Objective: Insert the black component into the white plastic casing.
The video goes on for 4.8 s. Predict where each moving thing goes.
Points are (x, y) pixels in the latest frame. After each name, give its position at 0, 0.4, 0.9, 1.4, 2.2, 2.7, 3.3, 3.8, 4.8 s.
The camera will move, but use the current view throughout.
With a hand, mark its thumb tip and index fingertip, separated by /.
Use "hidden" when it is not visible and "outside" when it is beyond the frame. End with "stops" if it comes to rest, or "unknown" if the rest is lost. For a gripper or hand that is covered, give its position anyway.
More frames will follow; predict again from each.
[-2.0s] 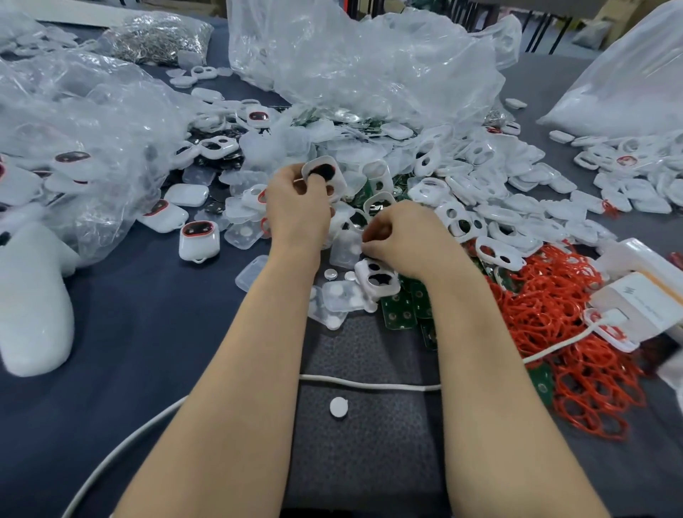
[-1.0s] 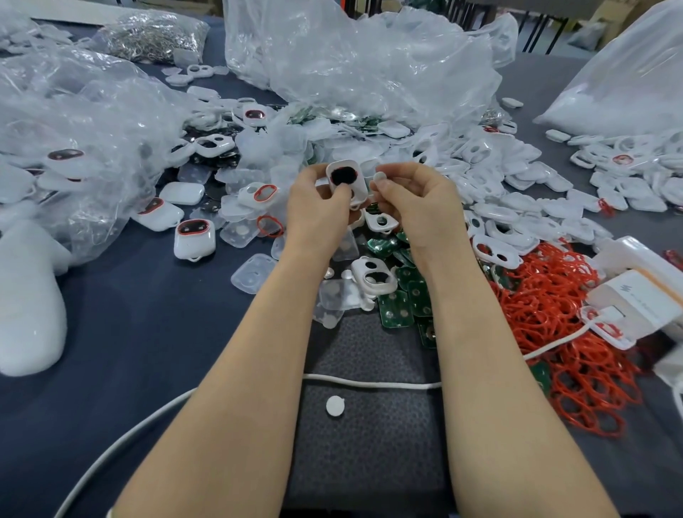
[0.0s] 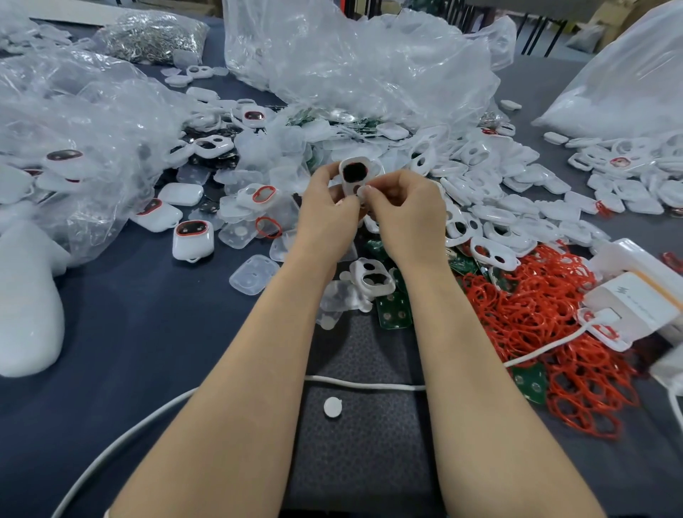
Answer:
white plastic casing with black oval insert: (356, 177) (363, 175) (365, 175) (364, 176) (363, 175) (368, 167) (365, 173) (364, 175) (280, 167)
left hand: (354, 200)/(354, 168) (358, 198)/(361, 167) (357, 197)/(361, 167) (360, 195)/(359, 165) (362, 189)/(358, 170) (367, 184)/(364, 169) (362, 185)/(361, 180) (360, 185)/(360, 183) (289, 174)/(281, 158)
right hand: (365, 187)/(365, 187) (367, 183)/(369, 184) (364, 182)/(382, 181) (371, 182)/(376, 181) (371, 179)/(373, 180) (372, 181)/(364, 180) (371, 178)/(371, 181) (371, 180)/(378, 178) (328, 211)/(338, 200)

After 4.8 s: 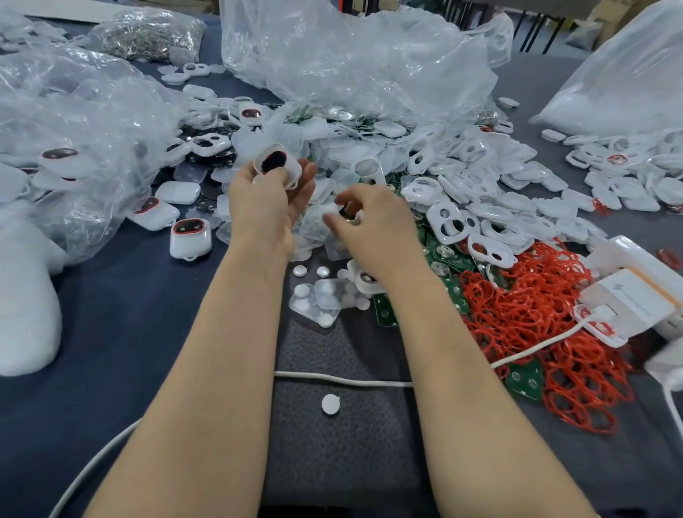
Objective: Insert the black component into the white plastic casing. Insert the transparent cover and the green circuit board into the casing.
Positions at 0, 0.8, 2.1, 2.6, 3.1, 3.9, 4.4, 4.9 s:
white plastic casing with black oval insert: (277, 166) (318, 173) (364, 200) (364, 198) (361, 186) (363, 192) stops
transparent plastic cover: (338, 247) (395, 181) (364, 196) (397, 168) (411, 176) (370, 184) (366, 191) (366, 188)
left hand: (286, 172)/(278, 156) (321, 176)/(314, 152) (329, 154)/(370, 177) (329, 154)/(370, 178) (349, 198)/(359, 168) (347, 175)/(363, 164) (355, 172)/(378, 171) (364, 196)/(368, 169)
right hand: (325, 209)/(335, 198) (395, 178)/(391, 201) (367, 179)/(374, 174) (414, 158)/(409, 157) (435, 167)/(430, 162) (394, 165)/(389, 163) (378, 171)/(375, 169) (394, 162)/(395, 163)

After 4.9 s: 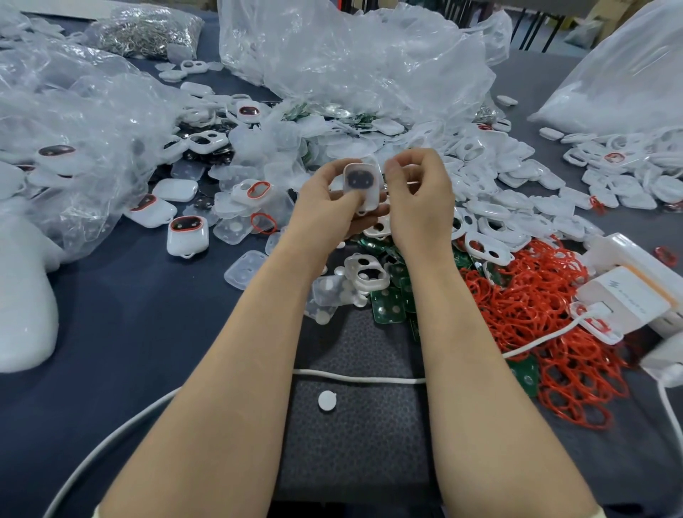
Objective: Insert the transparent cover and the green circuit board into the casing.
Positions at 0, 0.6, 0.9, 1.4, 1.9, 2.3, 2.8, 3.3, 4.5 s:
white plastic casing with black oval insert: (363, 187) (329, 177) (332, 178) (333, 176) (334, 177) (339, 212) (347, 222) (347, 222) (327, 218)
transparent plastic cover: (363, 185) (329, 176) (333, 177) (333, 175) (333, 176) (339, 211) hidden hidden (327, 217)
green circuit board with coin battery: hidden hidden hidden hidden (373, 228) (384, 207) (378, 190) (383, 180) (377, 190)
left hand: (361, 193)/(365, 166) (331, 183)/(322, 162) (333, 186)/(331, 166) (332, 176)/(330, 164) (333, 172)/(332, 164) (336, 203)/(326, 199) (335, 161)/(329, 162) (367, 176)/(370, 197) (323, 212)/(312, 196)
right hand: (391, 159)/(392, 160) (389, 231)/(374, 201) (368, 240)/(376, 214) (358, 235)/(367, 224) (367, 209)/(377, 208) (385, 188)/(398, 187) (383, 178)/(395, 179) (392, 165)/(389, 166) (385, 193)/(372, 182)

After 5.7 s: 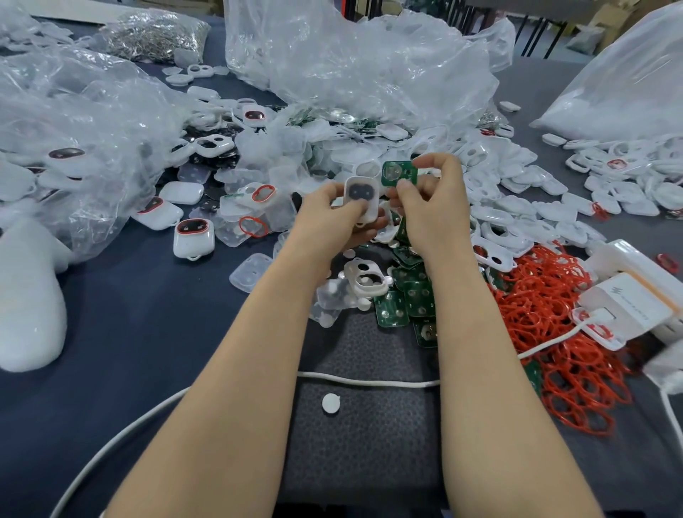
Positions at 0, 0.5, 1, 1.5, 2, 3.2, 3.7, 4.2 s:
white plastic casing with black oval insert: (362, 199) (362, 202) (340, 192) (354, 199) (358, 198) (359, 199) (362, 198) (368, 201)
transparent plastic cover: (362, 198) (363, 199) (340, 190) (353, 198) (358, 196) (360, 197) (362, 194) (403, 177)
green circuit board with coin battery: (399, 173) (359, 219) (340, 219) (394, 167) (403, 168) hidden hidden (393, 235)
left hand: (362, 199)/(366, 191) (336, 171)/(367, 193) (317, 172)/(347, 182) (352, 188)/(364, 192) (361, 210)/(367, 193) (374, 214)/(369, 202) (371, 214)/(372, 203) (360, 208)/(370, 204)
right hand: (405, 181)/(413, 165) (400, 173)/(388, 167) (325, 235)/(330, 206) (408, 153)/(400, 150) (422, 156)/(418, 152) (368, 194)/(368, 191) (376, 186)/(379, 184) (423, 171)/(422, 169)

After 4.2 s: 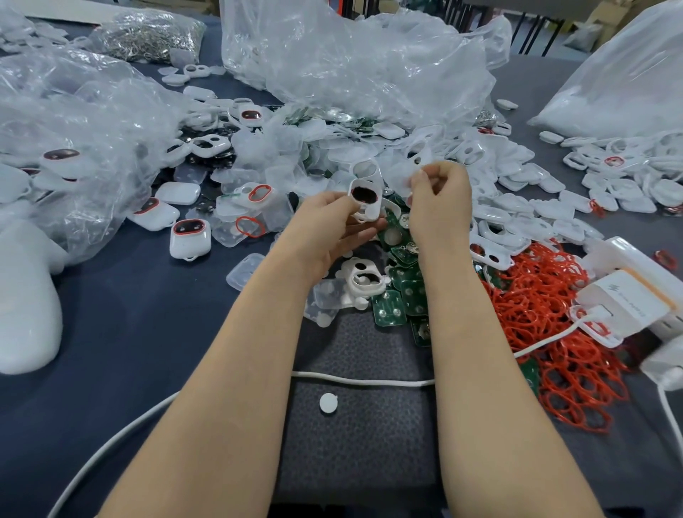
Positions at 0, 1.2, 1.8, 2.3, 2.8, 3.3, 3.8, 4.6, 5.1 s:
white plastic casing with black oval insert: (365, 200) (355, 189) (358, 186) (353, 184) (350, 183) (339, 185) (342, 189) (349, 192) (358, 199)
transparent plastic cover: (400, 176) hidden hidden hidden hidden (403, 212) (400, 214) (394, 164) (362, 190)
left hand: (357, 207)/(367, 203) (358, 201)/(359, 194) (355, 192)/(361, 193) (351, 198)/(356, 191) (347, 199)/(350, 184) (336, 194)/(340, 186) (343, 189)/(338, 187) (347, 196)/(347, 188) (318, 161)/(361, 190)
right hand: (419, 170)/(419, 168) (363, 195)/(360, 192) (363, 193)/(362, 191) (361, 191)/(361, 191) (358, 191)/(361, 190) (440, 179)/(431, 173) (411, 206)/(409, 192) (413, 157)/(412, 150) (377, 176)/(372, 167)

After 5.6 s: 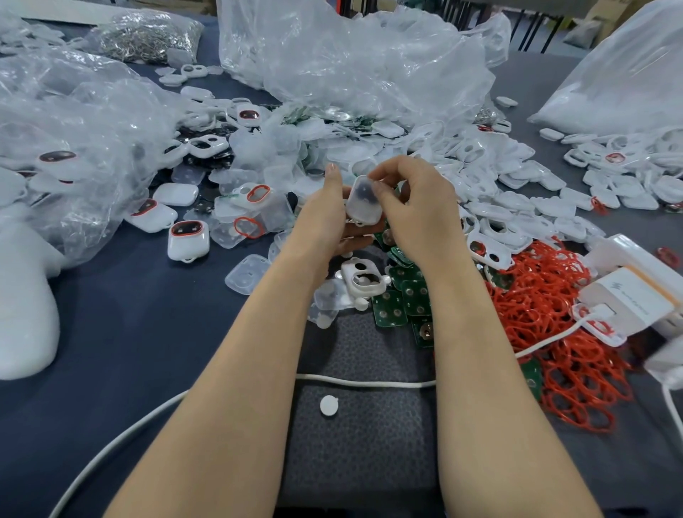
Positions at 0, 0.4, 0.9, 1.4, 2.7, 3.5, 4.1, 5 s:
white plastic casing with black oval insert: (364, 203) (366, 202) (369, 201) (371, 199) (348, 194) (366, 210) (364, 208) (362, 199)
transparent plastic cover: (364, 200) (366, 198) (369, 199) (371, 198) (348, 193) (366, 213) hidden hidden
green circuit board with coin battery: hidden hidden hidden hidden (380, 230) (369, 192) (366, 203) (363, 197)
left hand: (329, 163)/(365, 193) (366, 196)/(369, 196) (369, 200)/(370, 195) (364, 209)/(371, 196) (342, 195)/(342, 183) (338, 180)/(363, 194) (341, 183)/(364, 193) (360, 201)/(365, 185)
right hand: (375, 180)/(368, 175) (376, 181)/(374, 177) (379, 178)/(377, 181) (384, 179)/(382, 183) (381, 230)/(387, 218) (377, 181)/(371, 171) (374, 191)/(363, 182) (371, 189)/(371, 193)

